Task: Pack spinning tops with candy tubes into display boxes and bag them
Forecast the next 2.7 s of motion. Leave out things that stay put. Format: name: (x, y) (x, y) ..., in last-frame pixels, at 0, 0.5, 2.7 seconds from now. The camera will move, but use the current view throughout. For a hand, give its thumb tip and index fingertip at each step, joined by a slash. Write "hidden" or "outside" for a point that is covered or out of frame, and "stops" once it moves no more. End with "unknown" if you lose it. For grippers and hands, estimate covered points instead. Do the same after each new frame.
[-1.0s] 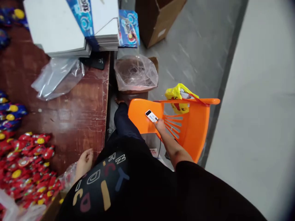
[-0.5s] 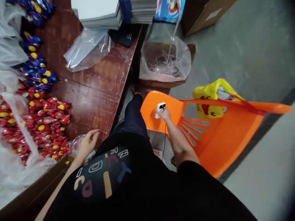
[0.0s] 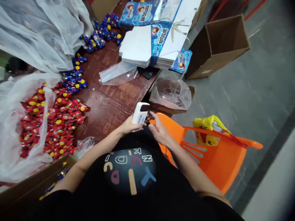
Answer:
white power bank: (140, 115) (122, 123) hidden
black cable: (148, 122) (136, 117) hidden
left hand: (145, 126)/(146, 112) (120, 133)/(127, 121) (72, 63)/(72, 62)
right hand: (147, 123)/(148, 115) (135, 118)/(135, 116) (117, 68)/(118, 70)

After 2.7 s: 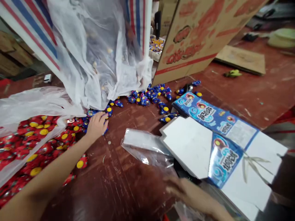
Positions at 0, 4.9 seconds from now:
pile of blue spinning tops: (99, 117) (147, 121)
left hand: (107, 120)/(107, 114) (167, 102)/(170, 98)
right hand: (164, 185)/(161, 182) (196, 89)/(201, 86)

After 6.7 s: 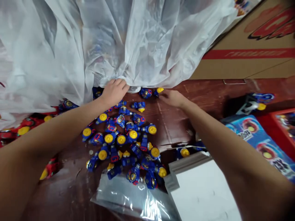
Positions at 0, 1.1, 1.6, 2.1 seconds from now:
pile of blue spinning tops: (125, 141) (125, 141) (120, 145) (116, 149)
large white plastic bag: (124, 46) (135, 69) (135, 71) (135, 63)
left hand: (125, 89)/(127, 86) (136, 85)/(128, 65) (132, 73)/(125, 62) (120, 83)/(128, 75)
right hand: (160, 98)/(158, 98) (136, 85)/(140, 87) unknown

